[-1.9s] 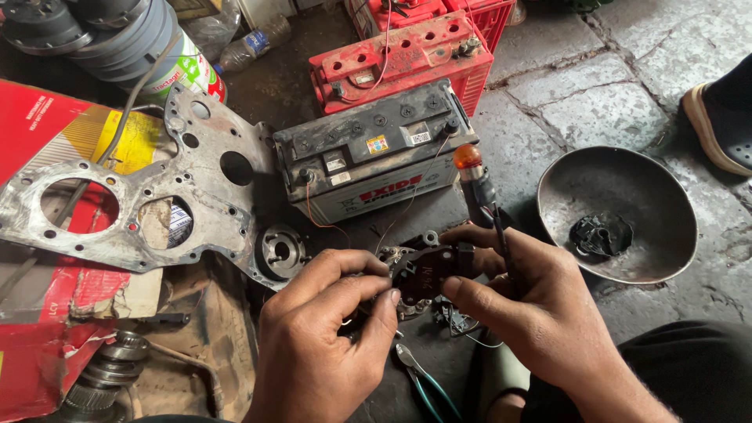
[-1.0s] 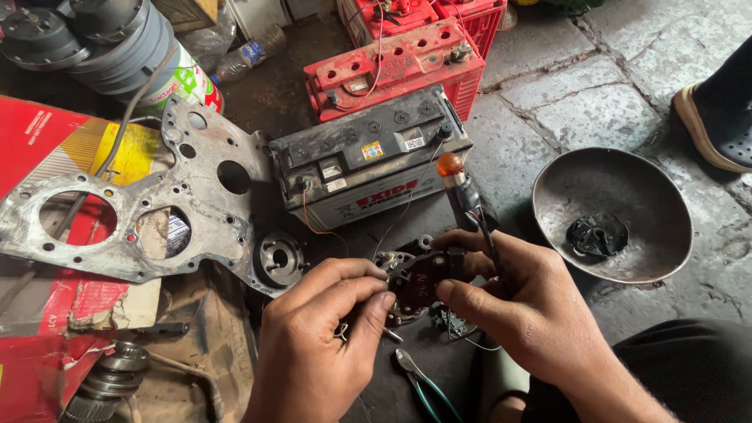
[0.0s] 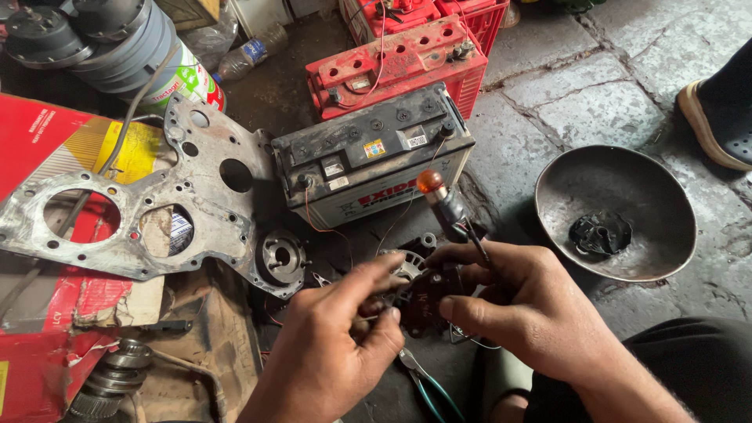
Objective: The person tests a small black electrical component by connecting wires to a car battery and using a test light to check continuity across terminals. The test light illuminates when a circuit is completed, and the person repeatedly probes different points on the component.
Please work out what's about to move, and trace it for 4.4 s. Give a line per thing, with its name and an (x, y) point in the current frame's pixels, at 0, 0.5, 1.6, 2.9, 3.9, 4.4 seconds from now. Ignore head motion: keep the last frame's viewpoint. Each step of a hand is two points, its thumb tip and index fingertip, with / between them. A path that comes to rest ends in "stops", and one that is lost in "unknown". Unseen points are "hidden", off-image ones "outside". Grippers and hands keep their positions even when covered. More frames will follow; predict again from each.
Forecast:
black alternator voltage regulator: (425, 296) (409, 278) (383, 246) (395, 250) stops
test light with amber bulb: (448, 210) (485, 176) (576, 186) (621, 188) (624, 189) (617, 188)
thin pale lead wire: (359, 345) (372, 360) (363, 352) (377, 357) stops
left hand: (396, 314)/(397, 253) (379, 296)/(388, 262) (352, 275)/(361, 243) (370, 278)/(378, 250) (369, 280)/(374, 246) (368, 279)/(373, 245)
right hand: (447, 307)/(436, 258) (489, 228)/(463, 236) (461, 253)/(454, 244) (472, 254)/(479, 246) stops

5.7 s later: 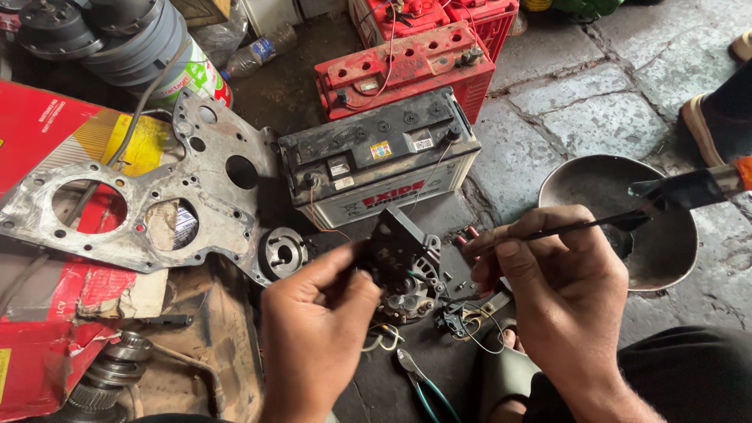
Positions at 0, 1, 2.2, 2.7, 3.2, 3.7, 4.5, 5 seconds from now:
black alternator voltage regulator: (395, 250) (408, 294) (444, 253) (444, 245) (420, 247) (423, 243) (415, 266) (423, 271)
test light with amber bulb: (691, 189) (458, 210) (506, 182) (515, 178) (489, 192) (489, 190) (598, 168) (659, 205)
thin pale lead wire: (374, 345) hidden hidden hidden (392, 331) (383, 328) (382, 332) (386, 336)
left hand: (369, 271)/(367, 241) (378, 304)/(385, 261) (408, 282)/(411, 286) (422, 296)/(432, 296) (392, 281)/(396, 275) (377, 271)/(387, 263) (372, 279)/(378, 278) (378, 281)/(386, 280)
right hand: (510, 242)/(518, 230) (449, 270)/(439, 256) (489, 234)/(479, 249) (492, 230)/(474, 235) (466, 248)/(450, 248) (463, 251)/(452, 249) (522, 216)/(508, 215) (514, 227)/(528, 218)

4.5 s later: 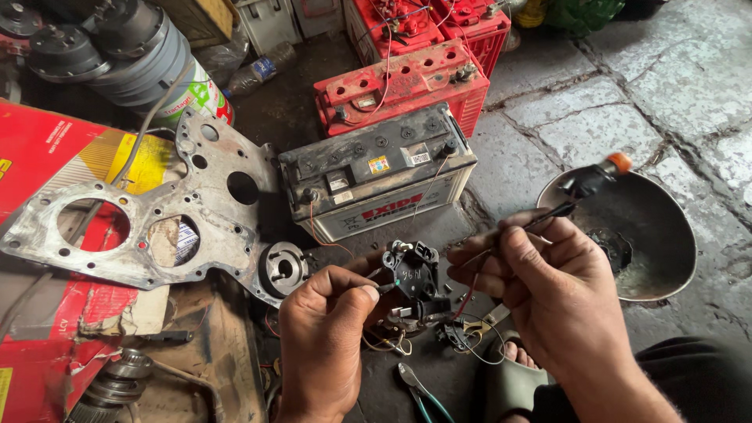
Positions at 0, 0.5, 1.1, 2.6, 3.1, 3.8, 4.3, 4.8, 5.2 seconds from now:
black alternator voltage regulator: (412, 280) (420, 285) (420, 288) (420, 288) (420, 287) (417, 283) (397, 273) (390, 267) (387, 265)
test light with amber bulb: (586, 182) (645, 218) (625, 227) (626, 230) (624, 229) (642, 241) (593, 316) (581, 390) (533, 400)
left hand: (370, 294)/(376, 292) (375, 296)/(384, 294) (377, 296)/(385, 295) (378, 299)/(383, 301) (375, 296)/(384, 296) (373, 295)/(379, 296) (360, 285)/(363, 292) (352, 280)/(358, 285) (347, 279)/(353, 284)
right hand: (515, 230)/(502, 229) (507, 241)/(520, 232) (496, 248)/(507, 238) (496, 249)/(505, 242) (497, 249)/(505, 244) (502, 255)/(514, 247) (454, 311)/(464, 303) (442, 329)/(449, 329) (429, 334)/(425, 337)

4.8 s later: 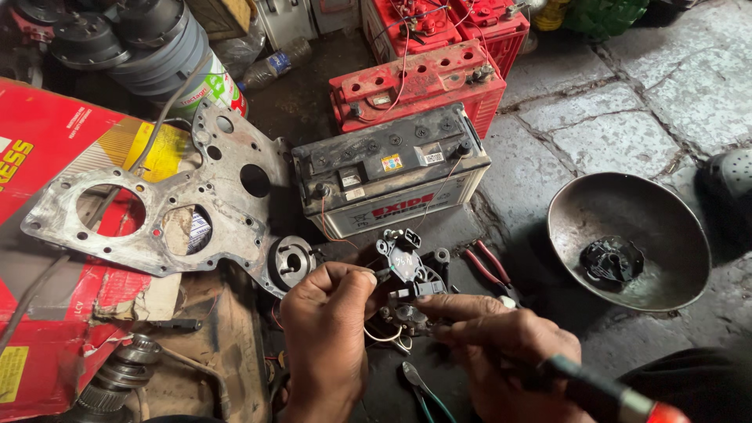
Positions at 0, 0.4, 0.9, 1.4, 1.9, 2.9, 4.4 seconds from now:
black alternator voltage regulator: (404, 264) (401, 262) (403, 264) (431, 284) (418, 275) stops
test light with amber bulb: (599, 396) (550, 403) (585, 408) (618, 377) (629, 321) (602, 307) (603, 307)
thin pale lead wire: (381, 338) (379, 339) (380, 339) (392, 349) (385, 344) stops
left hand: (366, 276)/(371, 281) (361, 275)/(366, 280) (362, 277)/(367, 280) (390, 293)/(396, 294) (375, 288)/(379, 288) (372, 286)/(376, 285) (370, 287)/(374, 283)
right hand: (457, 328)/(465, 328) (444, 332)/(441, 335) (450, 341)/(465, 340) (482, 294)/(498, 299) (489, 292)/(499, 284) (473, 297)/(476, 289) (472, 294)/(475, 288)

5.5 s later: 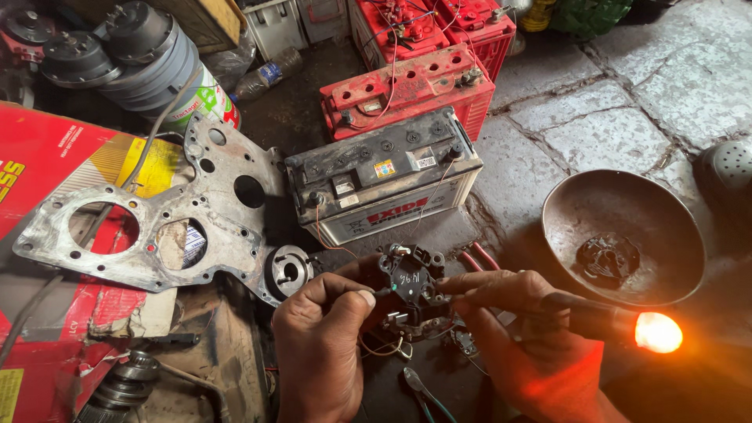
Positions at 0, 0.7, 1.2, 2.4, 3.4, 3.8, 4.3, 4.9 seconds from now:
black alternator voltage regulator: (408, 282) (396, 274) (398, 273) (429, 293) (437, 305) (443, 329) (430, 309) (451, 254)
test light with amber bulb: (599, 321) (688, 283) (718, 255) (472, 227) (478, 228) (481, 238) (493, 225) (524, 211)
thin pale lead wire: (378, 351) (375, 348) (375, 348) (392, 349) (393, 369) (383, 370) (365, 355) (440, 349)
left hand: (363, 298)/(367, 296) (352, 294)/(352, 291) (352, 293)/(354, 290) (381, 299)/(387, 299) (391, 304)/(402, 305) (384, 312)/(396, 302) (360, 288)/(372, 282) (415, 285)/(421, 275)
right hand: (468, 305)/(473, 297) (522, 261)/(534, 251) (563, 231)/(582, 225) (454, 310)/(447, 273) (468, 289)/(448, 271) (466, 310)/(450, 297) (469, 289)/(459, 281) (494, 254)/(490, 256)

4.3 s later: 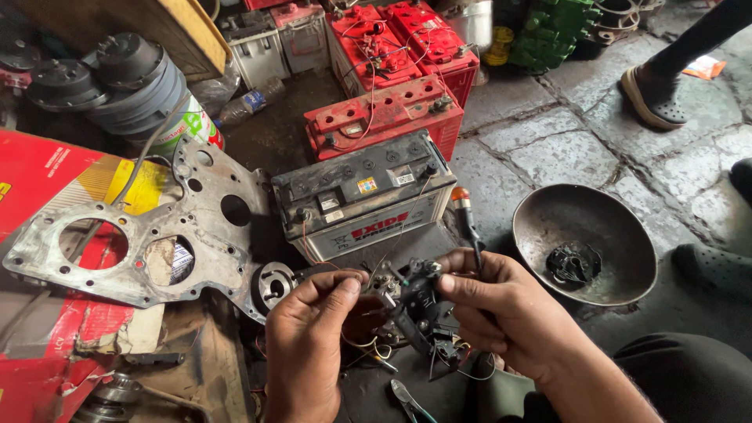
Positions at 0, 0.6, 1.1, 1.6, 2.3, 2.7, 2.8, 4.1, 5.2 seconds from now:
black alternator voltage regulator: (416, 300) (432, 252) (421, 251) (420, 253) (419, 256) (406, 272) (405, 273) (410, 276) (392, 270)
test light with amber bulb: (466, 222) (492, 210) (491, 226) (489, 226) (497, 230) (484, 248) (484, 249) (581, 221) (633, 260)
thin pale lead wire: (358, 344) (426, 339) (425, 327) (426, 329) (433, 323) hidden hidden (419, 331) (396, 327)
left hand: (352, 284)/(363, 278) (401, 282)/(406, 274) (403, 277)/(405, 268) (404, 282)/(402, 269) (404, 279)/(405, 267) (402, 284)/(395, 264) (401, 283)/(394, 262) (403, 290)/(401, 269) (383, 276)/(386, 274)
right hand: (449, 279)/(440, 274) (470, 249)/(466, 250) (457, 255)/(451, 264) (459, 256)/(450, 265) (453, 266)/(454, 270) (437, 284)/(444, 287) (436, 287)/(442, 289) (495, 235)/(485, 228) (481, 264)/(484, 256)

